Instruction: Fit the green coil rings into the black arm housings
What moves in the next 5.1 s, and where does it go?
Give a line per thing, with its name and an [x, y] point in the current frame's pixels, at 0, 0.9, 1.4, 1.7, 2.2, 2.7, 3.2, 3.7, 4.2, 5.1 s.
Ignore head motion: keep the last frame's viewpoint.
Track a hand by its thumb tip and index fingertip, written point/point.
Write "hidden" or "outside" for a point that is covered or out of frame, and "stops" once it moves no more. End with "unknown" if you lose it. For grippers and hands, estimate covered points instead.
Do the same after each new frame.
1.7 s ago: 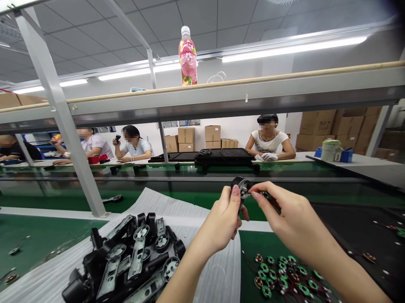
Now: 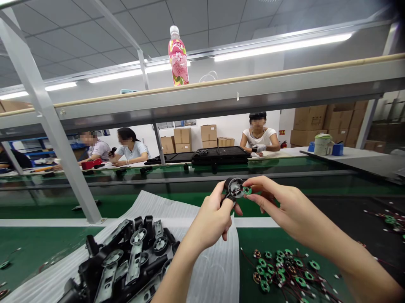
black arm housing: [233, 192] [237, 196] [244, 194] [244, 194] [246, 195] [245, 196] [238, 189] [238, 189] [239, 193] [207, 190]
green coil ring with wires: [247, 191] [242, 196] [246, 196] [246, 196] [251, 198] [249, 198] [243, 193] [243, 191] [241, 193] [214, 188]
left hand: [230, 200]/[237, 184] [247, 202]/[240, 186] [245, 200]/[241, 187] [247, 202]/[244, 193] [251, 203]/[248, 193] [251, 205]/[245, 194] [245, 196]/[241, 194] [241, 193]/[240, 182] [236, 189]/[240, 186] [200, 188]/[196, 179]
right hand: [251, 196]/[243, 190] [243, 190]/[235, 183] [245, 193]/[238, 184] [247, 197]/[235, 184] [251, 196]/[240, 183] [252, 197]/[242, 184] [246, 192]/[237, 179] [243, 194]/[236, 179] [247, 190]/[234, 181] [216, 184]/[213, 187]

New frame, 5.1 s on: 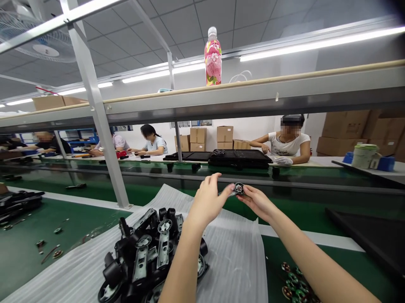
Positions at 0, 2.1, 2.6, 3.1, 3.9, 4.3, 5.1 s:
black arm housing: [237, 189] hidden [199, 199] stops
black arm housing: hidden hidden [184, 250] [206, 227] [247, 185] [249, 186] [256, 192]
green coil ring with wires: hidden hidden hidden hidden hidden [291, 235] [293, 208]
left hand: [232, 186]/[225, 177] [232, 198]/[221, 167] unknown

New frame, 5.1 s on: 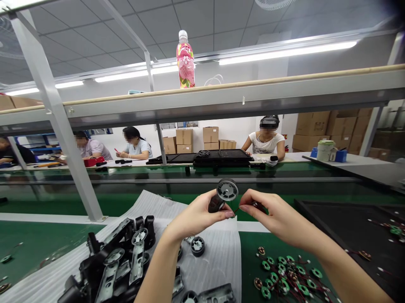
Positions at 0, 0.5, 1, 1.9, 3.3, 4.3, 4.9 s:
black arm housing: [223, 194] [211, 187] [236, 189] [245, 192] [239, 194] [246, 195] [249, 196]
green coil ring with wires: [256, 206] [246, 207] [259, 202] [265, 200] [251, 190] [249, 194] [250, 196]
left hand: [235, 214]/[233, 211] [234, 189]/[224, 192] [251, 201]/[247, 193] [243, 203]/[244, 199] [240, 202]/[243, 202] [243, 205]/[245, 204] [245, 208]/[246, 206]
right hand: [242, 206]/[244, 214] [236, 201]/[234, 205] [248, 195]/[244, 196] [253, 197]/[253, 204] [251, 193]/[248, 188] [247, 192]/[242, 186] [250, 197]/[243, 188]

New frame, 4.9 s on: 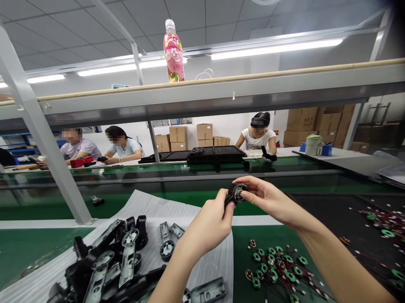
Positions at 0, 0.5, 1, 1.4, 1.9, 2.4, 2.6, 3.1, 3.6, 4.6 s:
black arm housing: [235, 194] [208, 198] [190, 200] [162, 202] stops
green coil ring with wires: [240, 193] [219, 196] hidden hidden hidden hidden hidden hidden hidden hidden
black arm housing: [178, 231] [178, 231] [187, 231] [199, 231] [196, 190] [201, 190] [204, 194] [209, 197] [179, 181] [187, 183]
green coil ring with wires: hidden hidden hidden hidden hidden [242, 228] [243, 221] [234, 194] [223, 186] [222, 191]
left hand: [234, 204]/[236, 202] [185, 178]/[182, 166] [192, 190]/[196, 183] [222, 224]/[213, 231] [212, 194]/[207, 191] [216, 196]/[213, 194] [220, 201]/[215, 203] [231, 213]/[227, 202] [217, 184]/[209, 184] [224, 189]/[215, 181]
right hand: [239, 193]/[233, 185] [211, 192]/[212, 190] unknown

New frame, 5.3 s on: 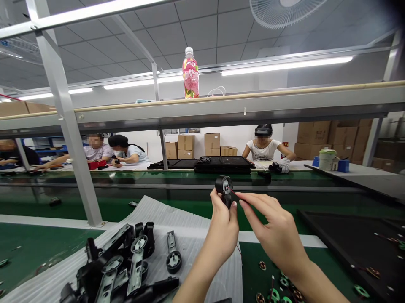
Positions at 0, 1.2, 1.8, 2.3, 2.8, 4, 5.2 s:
black arm housing: [226, 190] [238, 207] [239, 206] [236, 203] [236, 203] [243, 206] [221, 212]
green coil ring with wires: hidden [251, 199] [252, 199] [248, 199] [246, 200] [247, 203] [228, 210]
left hand: [236, 201]/[227, 187] [245, 204]/[241, 206] [243, 204]/[241, 202] [234, 209]/[237, 203] [233, 210]/[240, 203] [246, 212]/[243, 194] [213, 195]/[216, 188]
right hand: [244, 206]/[235, 196] [251, 202]/[242, 196] [250, 200]/[247, 197] [248, 201]/[246, 198] [246, 203]/[246, 199] [250, 202]/[241, 194] [222, 204]/[222, 203]

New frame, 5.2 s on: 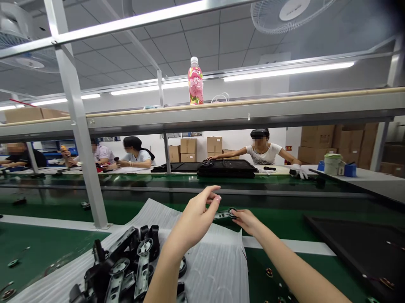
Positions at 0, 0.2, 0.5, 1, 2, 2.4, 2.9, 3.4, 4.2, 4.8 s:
black arm housing: [226, 215] hidden hidden hidden hidden hidden hidden hidden hidden [138, 209]
black arm housing: hidden hidden outside [216, 261] [215, 198] [225, 199] [222, 202] [236, 216] [233, 211] [242, 213]
green coil ring with wires: hidden hidden hidden hidden [253, 225] [256, 229] [263, 217] [261, 222] [264, 208] [263, 213]
left hand: [219, 197]/[222, 191] [214, 198]/[219, 193] [210, 196]/[215, 192] [212, 199]/[218, 196] [223, 188]/[225, 189] [242, 210]/[236, 206] [239, 213]/[233, 210] [244, 227]/[239, 224] [226, 190]/[245, 203] [234, 196]/[252, 206]
right hand: [227, 207]/[226, 206] [214, 210]/[214, 206] [239, 236]/[243, 242] [226, 251]/[232, 268] [243, 225]/[241, 212] [251, 236]/[241, 211] [247, 212]/[247, 222] [248, 219]/[248, 229] [253, 204]/[252, 214] [250, 208]/[251, 221]

